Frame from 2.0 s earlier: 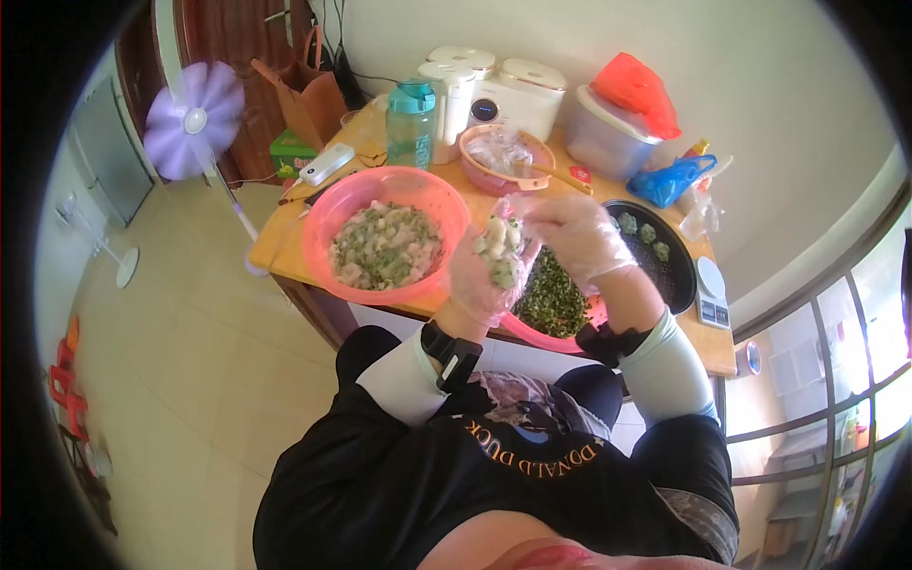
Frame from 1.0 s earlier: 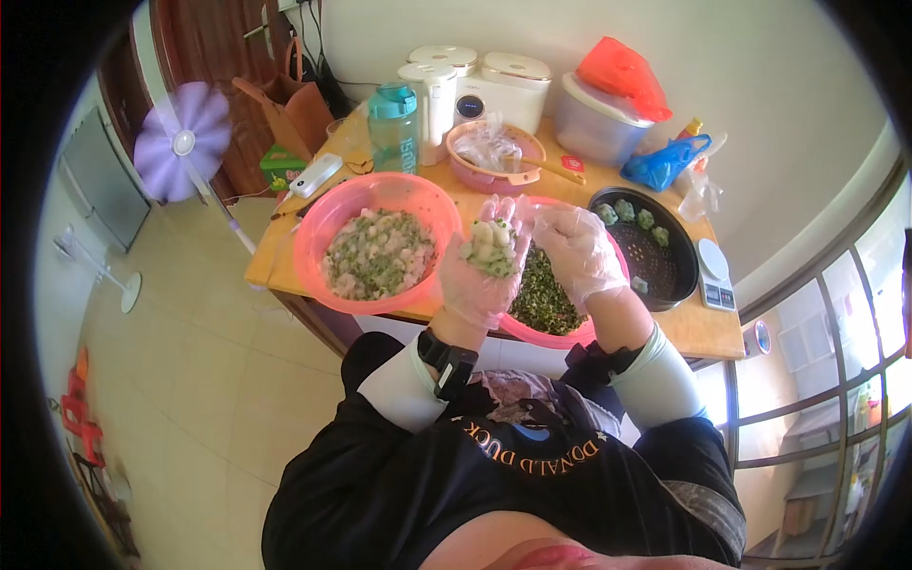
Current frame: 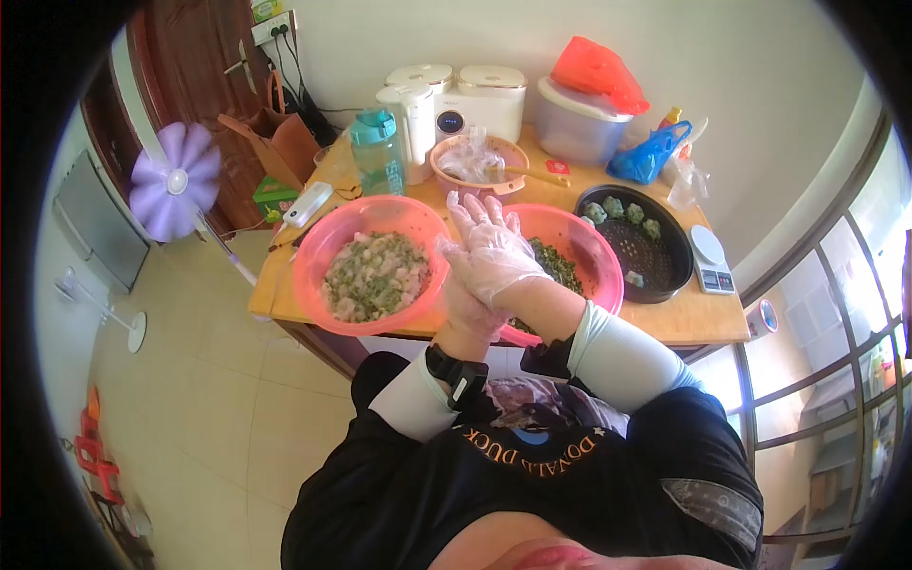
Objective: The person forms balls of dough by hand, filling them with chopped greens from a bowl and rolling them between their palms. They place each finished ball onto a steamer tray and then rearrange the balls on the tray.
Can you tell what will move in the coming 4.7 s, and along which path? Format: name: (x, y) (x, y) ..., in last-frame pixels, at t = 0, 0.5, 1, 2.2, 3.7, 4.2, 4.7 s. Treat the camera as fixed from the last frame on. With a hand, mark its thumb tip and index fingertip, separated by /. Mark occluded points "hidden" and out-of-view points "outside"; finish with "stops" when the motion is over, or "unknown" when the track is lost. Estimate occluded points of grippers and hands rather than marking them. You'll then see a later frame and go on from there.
green-flecked dough ball: (480, 268) (480, 269) (500, 258) (476, 263) (511, 265) (504, 258) (510, 257)
pinch of chopped greens: hidden hidden hidden (531, 309) (511, 262) (505, 255) (509, 255)
left hand: (474, 233)/(508, 207) (460, 240)/(494, 219) (471, 243)/(500, 220) (440, 247)/(471, 226) (495, 232)/(511, 217) (490, 229)/(497, 219) (492, 226)/(515, 218)
right hand: (439, 249)/(459, 195) (479, 293)/(467, 244) (486, 323)/(480, 255) (544, 332)/(525, 297) (522, 251)/(515, 251) (544, 227)/(540, 223) (524, 291)/(517, 266)

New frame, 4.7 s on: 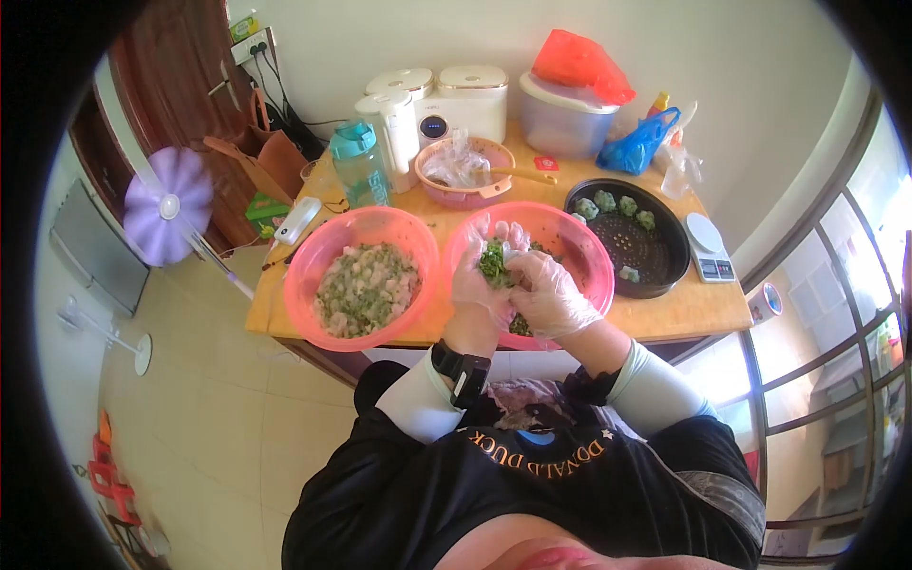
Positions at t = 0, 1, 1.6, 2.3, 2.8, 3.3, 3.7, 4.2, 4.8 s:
left hand: (474, 232)/(497, 223) (466, 239)/(481, 235) (484, 246)/(499, 240) (476, 247)/(496, 231) (480, 248)/(495, 240) (482, 246)/(496, 239) (472, 238)/(487, 230) (467, 240)/(483, 227) (478, 238)/(495, 225)
right hand: (511, 297)/(503, 271) (517, 276)/(503, 259) (501, 278)/(486, 267) (488, 287)/(467, 271) (492, 282)/(480, 267) (494, 278)/(490, 275) (509, 259)/(500, 256) (514, 253)/(509, 264) (497, 258)/(495, 255)

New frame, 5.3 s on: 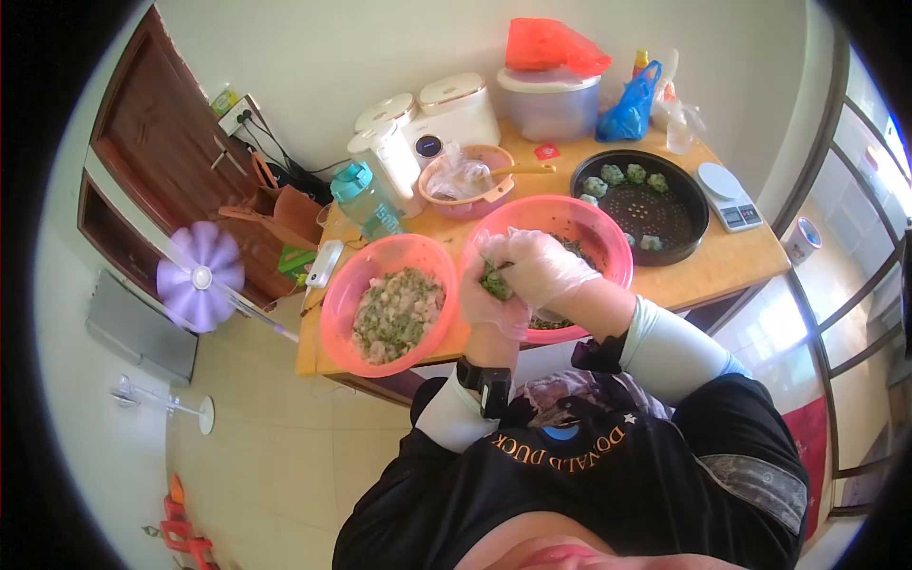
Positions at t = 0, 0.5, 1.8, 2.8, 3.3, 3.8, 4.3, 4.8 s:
green-flecked dough ball: (496, 279) (494, 278) (504, 269) (507, 258) (492, 243) (497, 256) (515, 258) (505, 263)
left hand: (477, 252)/(493, 238) (474, 254)/(489, 244) (492, 237)/(509, 228) (492, 230)/(510, 224) (473, 220)/(486, 209) (475, 234)/(494, 228) (505, 229)/(524, 212) (486, 239)/(501, 229)
right hand: (503, 273)/(493, 268) (510, 278)/(502, 271) (504, 273)/(486, 254) (516, 259)/(506, 248) (521, 276)/(512, 270) (526, 282)/(526, 282) (522, 277)/(509, 251) (542, 272)/(531, 250)

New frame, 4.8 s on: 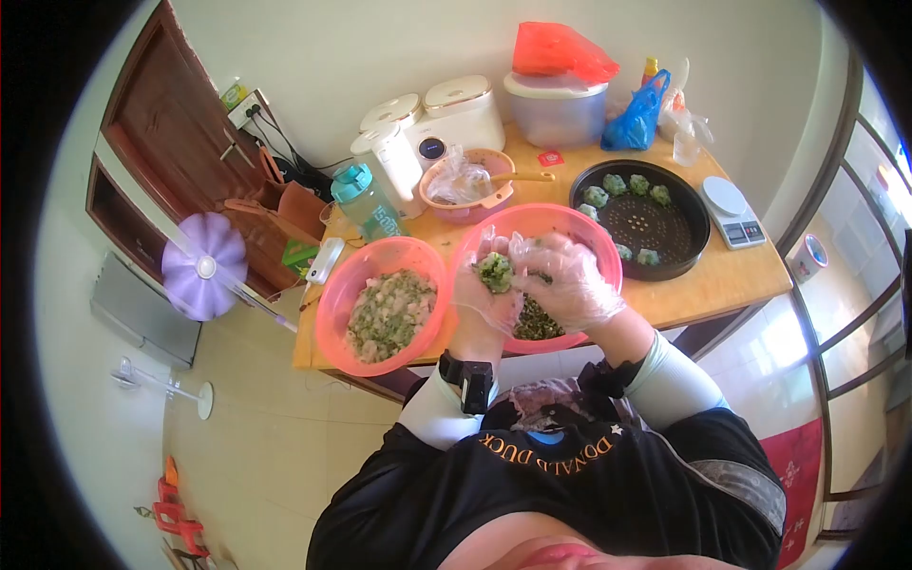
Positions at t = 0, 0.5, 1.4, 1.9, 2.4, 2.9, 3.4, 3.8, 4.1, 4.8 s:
green-flecked dough ball: (494, 272) (501, 281) (496, 280) (492, 279) (499, 275) (496, 277) (495, 281) (496, 284) (486, 283) (557, 239)
left hand: (478, 247)/(492, 237) (504, 261)/(509, 249) (483, 259)/(497, 248) (476, 254)/(491, 247) (491, 240)/(507, 228) (480, 243)/(493, 239) (491, 258)/(495, 246) (491, 257)/(494, 237) (469, 257)/(484, 243) (531, 214)/(546, 202)
right hand: (527, 284)/(518, 261) (510, 287)/(507, 287) (501, 287)/(486, 274) (506, 281)/(493, 263) (497, 277)/(483, 260) (509, 284)/(499, 273) (504, 283)/(498, 282) (496, 291)/(478, 269) (494, 293)/(479, 277) (580, 212)/(548, 211)

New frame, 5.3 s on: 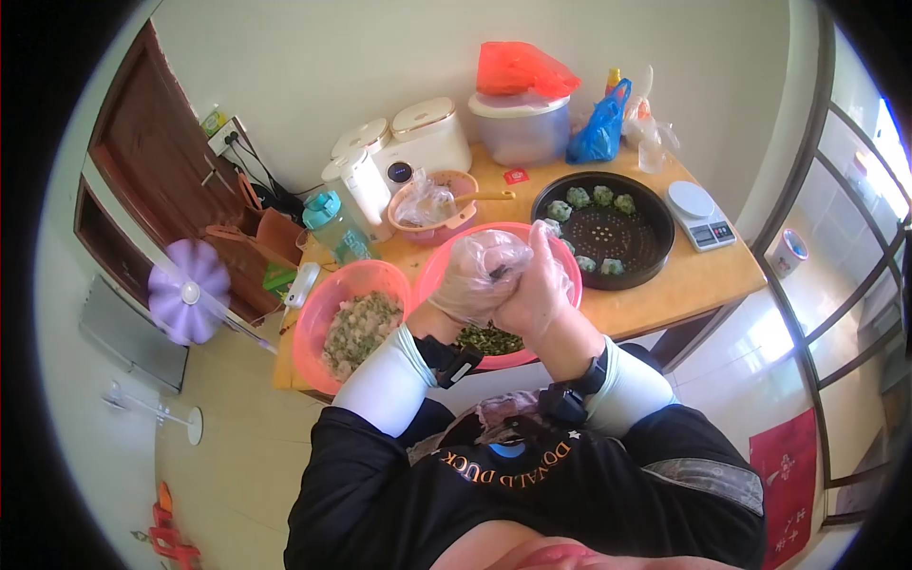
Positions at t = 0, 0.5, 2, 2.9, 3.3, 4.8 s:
green-flecked dough ball: (504, 272) (489, 282) (495, 294) (449, 278) (468, 286) (491, 305)
left hand: (522, 269)/(528, 263) (508, 279)/(513, 270) (512, 293)/(514, 282) (429, 252)/(440, 255) (477, 272)/(481, 259) (514, 311)/(515, 287)
right hand: (536, 229)/(484, 240) (522, 233)/(480, 254) (536, 238)/(478, 250) (550, 228)/(493, 226) (489, 260)/(463, 261) (536, 250)/(475, 254)

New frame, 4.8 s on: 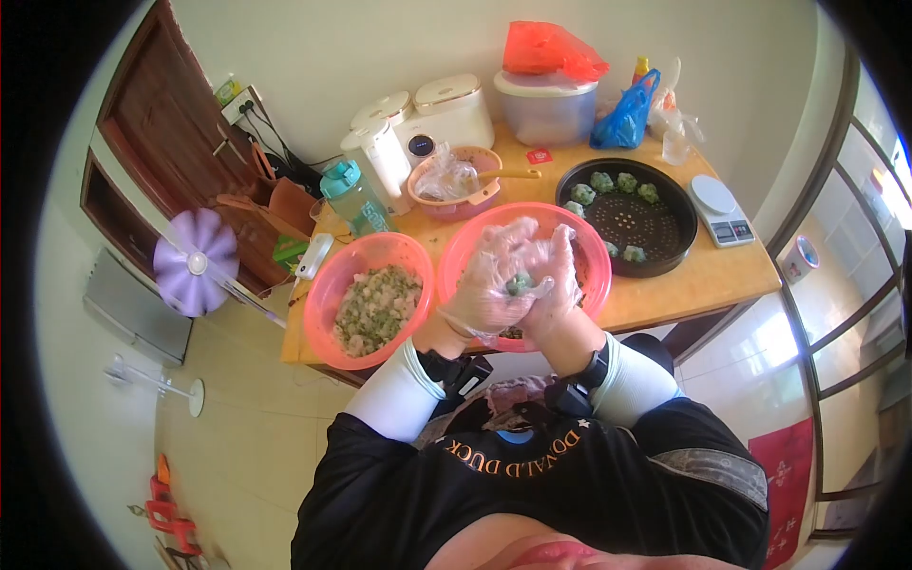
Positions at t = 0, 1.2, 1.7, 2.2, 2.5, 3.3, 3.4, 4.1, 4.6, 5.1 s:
green-flecked dough ball: (519, 284) (483, 281) (478, 283) (468, 294) (511, 266) (655, 254) stops
left hand: (543, 292)/(546, 267) (435, 259)/(480, 232) (444, 260)/(471, 244) (443, 271)/(485, 257) (442, 252)/(513, 246) (367, 281)/(413, 265) (367, 279)/(409, 264) (335, 292)/(373, 275) (285, 319)/(317, 289) (319, 285)/(325, 275)
right hand: (567, 231)/(502, 231) (475, 247)/(457, 227) (456, 280)/(445, 239) (494, 310)/(460, 292) (516, 278)/(502, 268) (656, 261)/(642, 252) (663, 259)/(645, 249) (650, 220)/(649, 214) (657, 252)/(644, 251) (663, 271)/(644, 276)

